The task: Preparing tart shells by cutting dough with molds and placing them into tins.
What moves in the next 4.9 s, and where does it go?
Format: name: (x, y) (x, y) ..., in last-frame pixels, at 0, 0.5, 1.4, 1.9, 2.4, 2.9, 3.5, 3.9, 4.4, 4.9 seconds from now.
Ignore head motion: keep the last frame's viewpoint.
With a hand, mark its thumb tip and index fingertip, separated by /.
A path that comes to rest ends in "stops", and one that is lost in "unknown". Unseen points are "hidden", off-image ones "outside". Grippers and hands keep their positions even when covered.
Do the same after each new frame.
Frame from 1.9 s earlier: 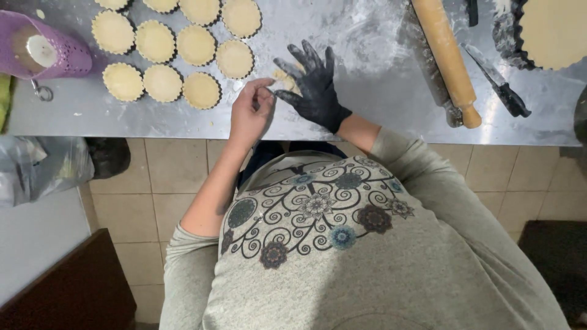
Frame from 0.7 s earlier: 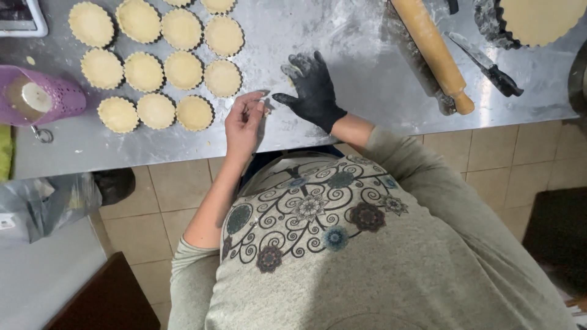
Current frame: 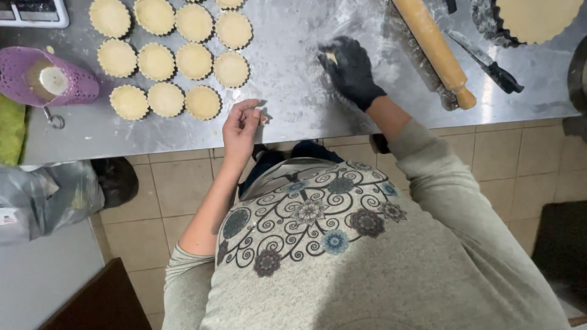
piece of pastry dough: (331, 59) (336, 65) (345, 74) (337, 91) (328, 112) hidden hidden hidden hidden (293, 115)
wooden rolling pin: (432, 41) (432, 41) (432, 41) (432, 41) (432, 41) (389, 60) (380, 60) (358, 59) (371, 47) (324, 115)
left hand: (257, 111)/(256, 103) (276, 113)/(262, 124) (244, 108)/(242, 108) (251, 111)/(250, 109) (289, 107)/(288, 100) (321, 108)/(316, 98) (289, 55)/(282, 49) (295, 77)/(287, 68) (333, 121)/(331, 75) (298, 119)/(288, 81)
right hand: (325, 52)/(324, 41) (316, 65)/(329, 62) (366, 41)/(356, 35) (311, 82)/(318, 85) (312, 88)/(307, 78) (396, 80)/(392, 73) (409, 83)/(399, 80) (383, 93)/(405, 67) (387, 93)/(409, 76) (364, 125)/(363, 102)

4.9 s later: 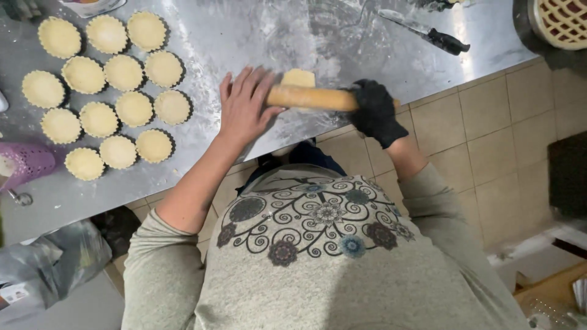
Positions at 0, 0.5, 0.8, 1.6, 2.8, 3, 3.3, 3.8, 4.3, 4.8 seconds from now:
piece of pastry dough: (298, 87) (298, 87) (298, 87) (288, 89) (304, 55) (320, 45) stops
wooden rolling pin: (312, 98) (284, 91) (278, 85) (287, 129) (296, 126) (291, 127) (276, 120) (268, 125) (263, 135) (263, 142)
left hand: (287, 109)/(272, 71) (242, 87)/(218, 62) (241, 75)/(207, 46) (253, 150)/(254, 124) (250, 155)/(251, 127) (251, 154)/(252, 127) (256, 147)/(246, 125) (258, 150)/(246, 124) (267, 149)/(254, 128) (268, 148)/(242, 113)
right hand: (352, 110)/(349, 87) (314, 68)/(319, 57) (304, 56)/(315, 38) (287, 75)/(291, 51) (323, 52)/(326, 41) (316, 10)/outside outside outside outside outside

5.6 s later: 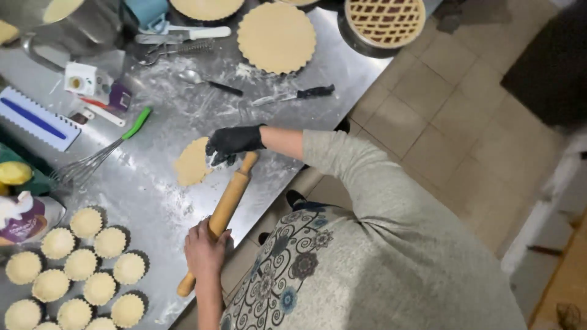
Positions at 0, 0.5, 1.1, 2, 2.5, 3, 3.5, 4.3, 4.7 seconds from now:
piece of pastry dough: (194, 161) (194, 161) (194, 161) (192, 169) (175, 226) (166, 258) (166, 258) (166, 258) (183, 230)
wooden rolling pin: (219, 221) (234, 240) (223, 249) (227, 261) (213, 266) (199, 229) (182, 212) (223, 249) (225, 249)
left hand: (229, 232)/(207, 216) (234, 260)/(219, 241) (230, 265)/(210, 250) (234, 270)/(220, 256) (223, 274)/(203, 260) (196, 256)/(162, 255) (129, 239)/(120, 241) (231, 268)/(203, 261) (227, 268)/(208, 261)
right hand: (216, 160)/(212, 156) (215, 183)/(208, 178) (203, 144)/(197, 139) (203, 154)/(196, 136) (205, 192)/(182, 184) (227, 185)/(217, 176) (202, 149)/(199, 149) (203, 202)/(182, 188) (196, 195)/(180, 180)

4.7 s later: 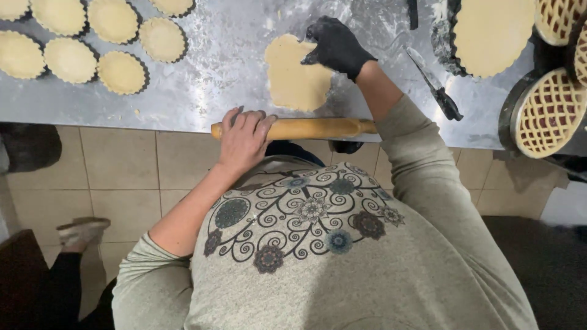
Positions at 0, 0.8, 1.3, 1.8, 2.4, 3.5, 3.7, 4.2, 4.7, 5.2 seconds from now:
piece of pastry dough: (297, 74) (291, 70) (279, 75) (279, 75) (279, 75) (279, 75) (279, 75) (276, 86) (277, 63) (284, 57)
wooden rolling pin: (296, 128) (294, 127) (289, 100) (287, 42) (286, 122) outside outside stops
left hand: (267, 137)/(272, 117) (266, 137)/(271, 115) (266, 106)/(238, 61) unknown
right hand: (305, 62)/(313, 36) (325, 85)/(322, 80) (339, 98)/(345, 83) (346, 8)/(349, 9) (321, 143)/(338, 123) (341, 17)/outside (325, 38)/(337, 18) (301, 69)/(307, 42) (290, 16)/(283, 3) (260, 65)/(268, 21)

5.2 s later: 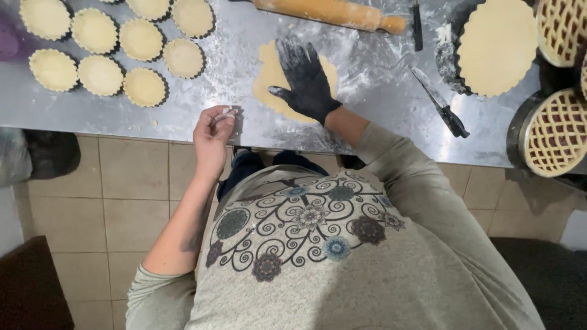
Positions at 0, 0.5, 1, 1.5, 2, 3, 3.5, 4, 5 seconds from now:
piece of pastry dough: (293, 81) (296, 78) (235, 98) stops
small fluted metal tart tin: hidden hidden hidden outside outside (235, 101) (240, 102) (244, 107) (238, 109)
left hand: (231, 118)/(225, 108) (242, 121)/(241, 114) (74, 102)/(65, 94) outside outside (163, 91)/(158, 79) (153, 108)/(148, 97) (166, 112)/(163, 101) (198, 129)/(199, 118)
right hand: (270, 87)/(280, 47) (253, 102)/(260, 55) (244, 98)/(249, 58) (259, 93)/(261, 73) (266, 91)/(262, 80) (228, 114)/(229, 81) (237, 111)/(237, 88) (238, 111)/(234, 92) (232, 117)/(233, 92)

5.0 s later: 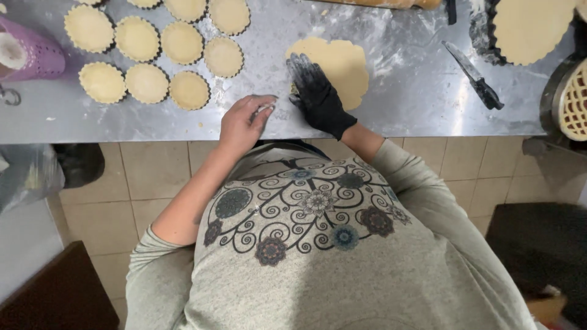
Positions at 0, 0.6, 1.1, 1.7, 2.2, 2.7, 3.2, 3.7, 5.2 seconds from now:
small fluted metal tart tin: (301, 89) (301, 84) (300, 91) (274, 106) (284, 94) (276, 100) (266, 97) (271, 105) (275, 104)
left hand: (271, 109)/(273, 98) (300, 107)/(315, 76) (293, 109)/(314, 77) (275, 118)/(280, 103) (282, 120)/(258, 85) (278, 99)/(274, 87) (267, 93)/(258, 82) (272, 102)/(268, 90) (276, 103)/(267, 98)
right hand: (294, 97)/(296, 71) (333, 71)/(340, 56) (331, 72)/(330, 54) (310, 84)/(305, 67) (287, 90)/(285, 79) (292, 70)/(289, 66) (282, 100)/(292, 95) (290, 79)/(287, 72) (282, 93)/(277, 88)

